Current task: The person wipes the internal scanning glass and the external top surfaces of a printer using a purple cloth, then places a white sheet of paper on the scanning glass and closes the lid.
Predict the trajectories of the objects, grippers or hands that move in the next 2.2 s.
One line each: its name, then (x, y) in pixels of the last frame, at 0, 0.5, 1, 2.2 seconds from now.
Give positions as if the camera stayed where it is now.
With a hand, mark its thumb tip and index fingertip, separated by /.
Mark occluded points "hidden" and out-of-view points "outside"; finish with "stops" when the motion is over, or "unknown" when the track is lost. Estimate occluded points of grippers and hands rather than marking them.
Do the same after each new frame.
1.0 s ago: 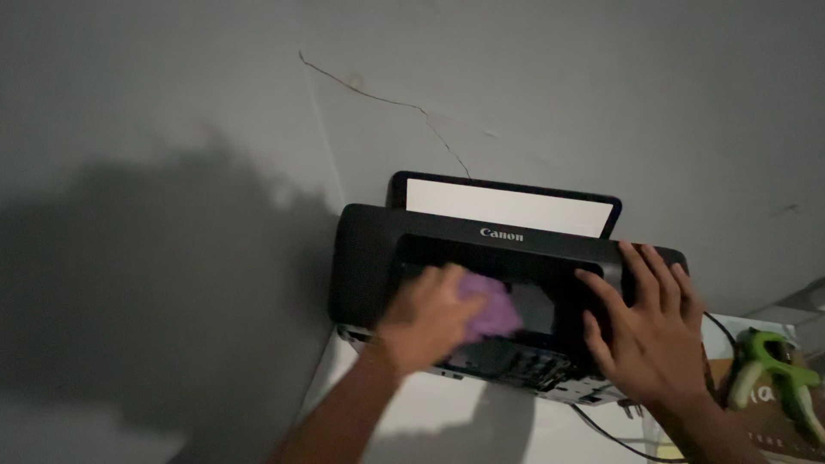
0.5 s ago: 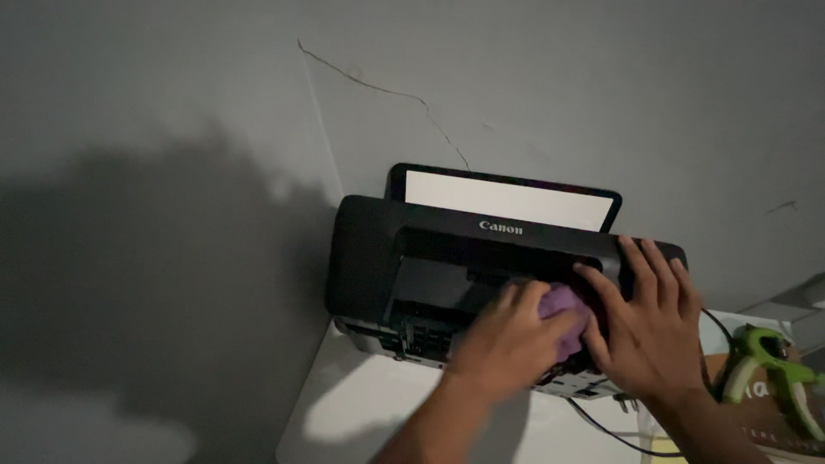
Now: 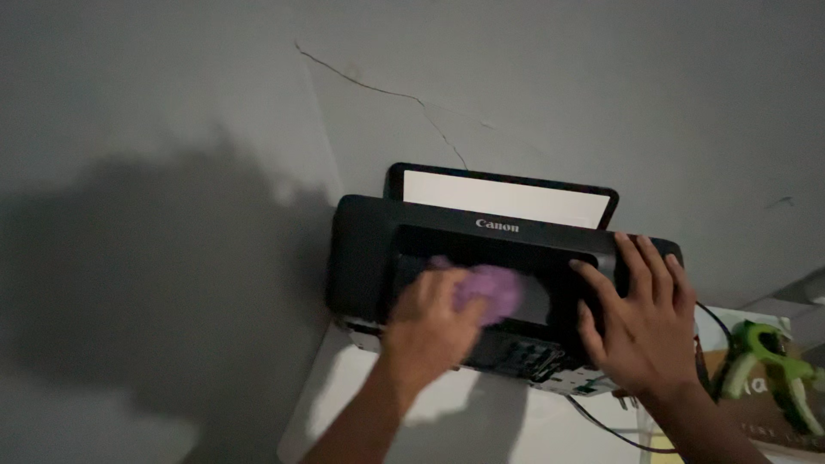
purple cloth: (489, 294) (490, 335) (553, 331) (629, 318)
left hand: (480, 321)/(482, 299) (457, 381)/(471, 385) (547, 375)/(594, 377) (602, 364)/(621, 348)
right hand: (582, 311)/(579, 264) (584, 312)/(582, 265) (583, 309)/(581, 265) (749, 265)/(676, 241)

